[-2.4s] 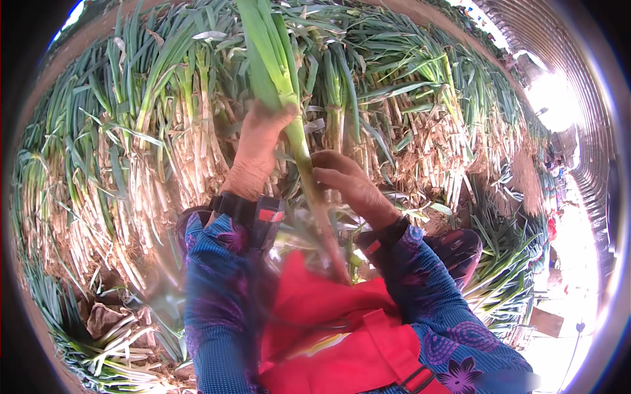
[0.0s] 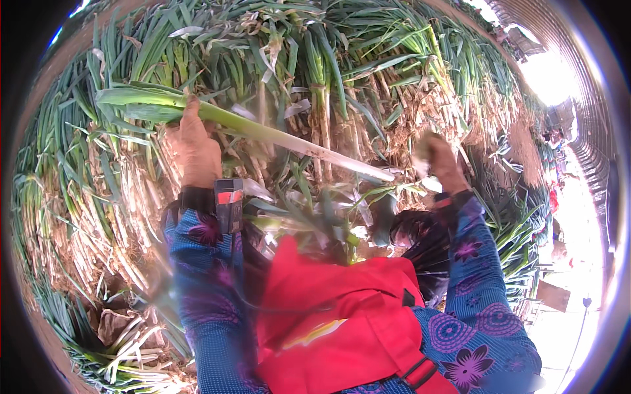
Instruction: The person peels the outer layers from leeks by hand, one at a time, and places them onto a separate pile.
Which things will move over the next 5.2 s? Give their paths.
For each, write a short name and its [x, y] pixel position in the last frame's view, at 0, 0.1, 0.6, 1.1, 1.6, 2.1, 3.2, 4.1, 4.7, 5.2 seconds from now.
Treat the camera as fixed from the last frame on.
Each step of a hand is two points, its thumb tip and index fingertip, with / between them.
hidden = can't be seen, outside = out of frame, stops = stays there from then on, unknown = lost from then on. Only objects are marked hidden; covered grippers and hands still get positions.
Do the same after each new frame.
long leek with thick white stalk: [246, 127] [250, 126] [248, 126] [246, 126] [247, 126] [228, 136] [324, 126] [340, 180] [322, 158] [302, 145]
left hand: [189, 100]/[178, 105] [202, 92]/[186, 99] [205, 94]/[193, 99] [202, 95]/[192, 100] [194, 98]/[188, 105] [186, 98]/[184, 100] [277, 113]/[270, 97] [256, 88]/[264, 85] [211, 75]/[209, 76] [182, 97]/[168, 76]
right hand: [423, 139]/[420, 136] [376, 146]/[377, 133] [327, 159]/[327, 153] [319, 169]/[316, 167] [320, 202]/[322, 195] [394, 208]/[397, 206] [377, 169]/[358, 175] [394, 221]/[363, 233] [386, 220]/[378, 213] [425, 226]/[417, 212]

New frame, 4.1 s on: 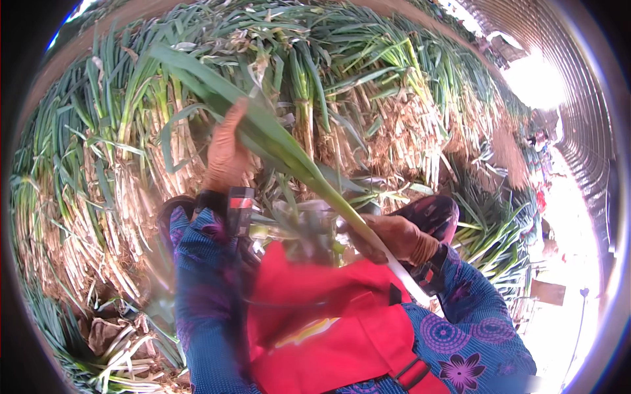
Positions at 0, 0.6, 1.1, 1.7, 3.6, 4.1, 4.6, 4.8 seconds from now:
long leek with thick white stalk: [315, 182] [300, 164] [281, 153] [362, 145] hidden hidden hidden hidden
left hand: [240, 102]/[246, 100] [200, 90]/[198, 92] [172, 112]/[159, 92] [320, 40]/[310, 46] [220, 113]/[223, 112] [229, 108]/[221, 107] [250, 104]/[245, 101] [252, 105]/[248, 102]
right hand: [369, 217]/[341, 232] [362, 218]/[354, 213] [401, 223]/[392, 211] [381, 181]/[381, 152] [412, 141]/[403, 136] [320, 154]/[316, 157] [301, 165]/[304, 171] [301, 142]/[293, 150]

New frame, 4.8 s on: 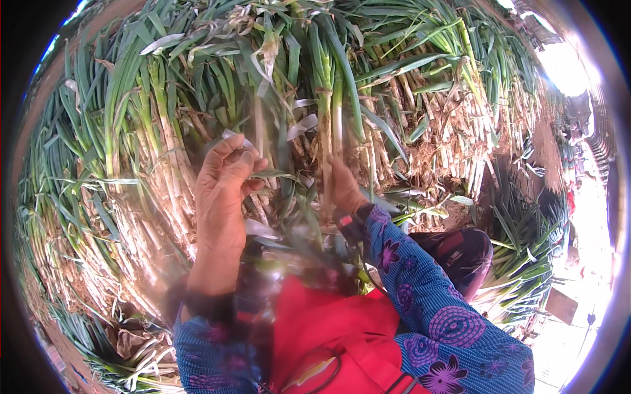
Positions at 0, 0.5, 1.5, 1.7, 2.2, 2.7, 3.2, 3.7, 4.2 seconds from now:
slender leek with green leaves: [326, 113] [361, 161] [413, 241] [394, 226] [397, 188] [421, 242] [463, 189] [442, 201] [431, 224]
left hand: [246, 154]/[242, 141] [292, 160]/[289, 151] [396, 208]/[391, 192] [375, 190]/[370, 176] [165, 163]/[166, 138] [371, 184]/[384, 191] [461, 142]/[458, 135] [445, 204]/[442, 192] [432, 226]/[430, 221]
right hand: [328, 157]/[317, 164] [384, 213]/[369, 221] [438, 326]/[431, 297] [425, 310]/[415, 283] [417, 236]/[405, 241] [453, 308]/[422, 290] [457, 293]/[426, 282] [486, 203]/[454, 167] [448, 167]/[434, 159]

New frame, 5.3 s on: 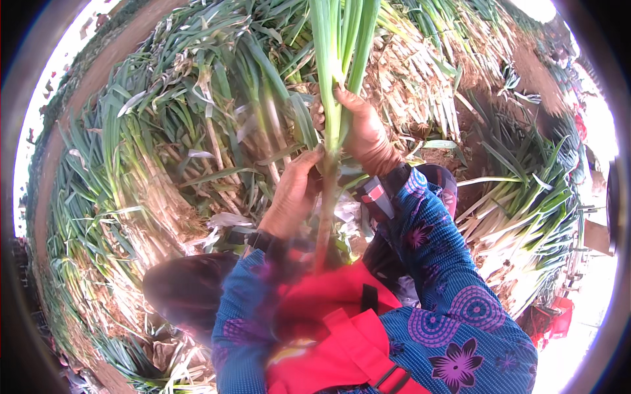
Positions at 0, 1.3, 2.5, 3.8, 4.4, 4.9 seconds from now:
slender leek with green leaves: [332, 153] [377, 121] [367, 129] [389, 122] [384, 115] [376, 122]
left hand: [318, 152]/[329, 153] [338, 175]/[334, 150] [341, 172]/[335, 166] [284, 191]/[284, 164] [350, 173]/[345, 158] [349, 181]/[339, 167]
right hand: [337, 86]/[319, 90] [418, 62]/[391, 57] [381, 70]/[370, 77] [433, 76]/[428, 78] [434, 65]/[410, 62] [411, 64]/[394, 61]

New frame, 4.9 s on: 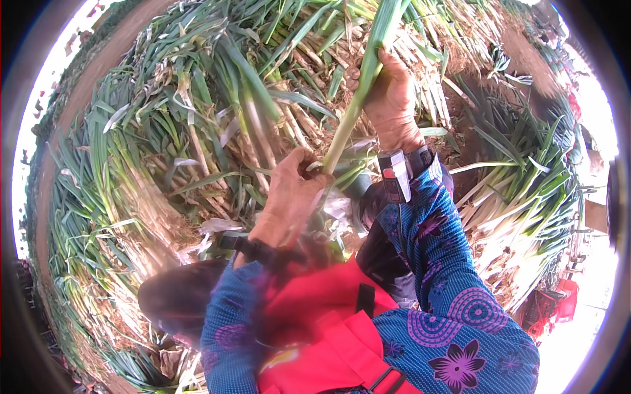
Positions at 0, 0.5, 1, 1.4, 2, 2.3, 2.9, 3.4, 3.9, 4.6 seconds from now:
slender leek with green leaves: [352, 116] [352, 121] [358, 126] [370, 122] [368, 109] [370, 101] [369, 113] [366, 116] [367, 123] [363, 119]
thin pale strip of leek skin: hidden hidden [261, 193] [188, 230] hidden hidden hidden hidden hidden hidden
left hand: [330, 179]/[318, 166] [328, 182]/[320, 179] [244, 172]/[248, 174] [135, 222]/[140, 227] [284, 185]/[270, 150] [287, 179]/[284, 163] [305, 196]/[300, 187] [313, 200]/[304, 196] [284, 207]/[280, 206] [197, 228]/[198, 225]
right hand: [385, 50]/[367, 49] [378, 52]/[365, 54] [407, 60]/[398, 63] [443, 70]/[433, 69] [419, 80]/[423, 68] [442, 56]/[417, 46] [421, 52]/[403, 50] [413, 53]/[396, 51] [414, 63]/[406, 72] [425, 68]/[411, 73]

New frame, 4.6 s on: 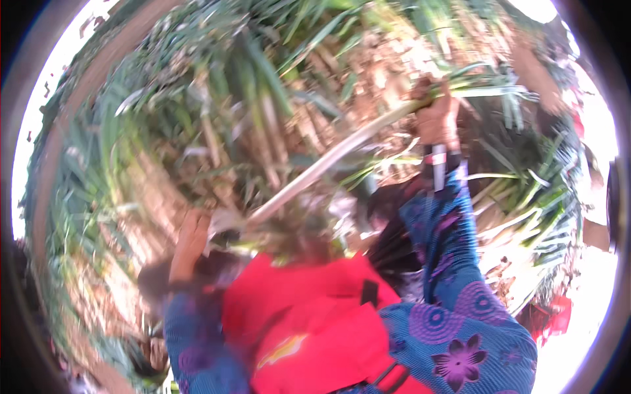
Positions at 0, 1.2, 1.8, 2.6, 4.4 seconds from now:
slender leek with green leaves: [380, 123] [309, 160] [105, 272] [159, 364] hidden
left hand: [209, 214]/[210, 212] [220, 301]/[225, 293] [217, 365]/[218, 357] [193, 353]/[193, 354] [219, 159]/[226, 160]
right hand: [441, 80]/[427, 83] [362, 83]/[352, 85] unknown

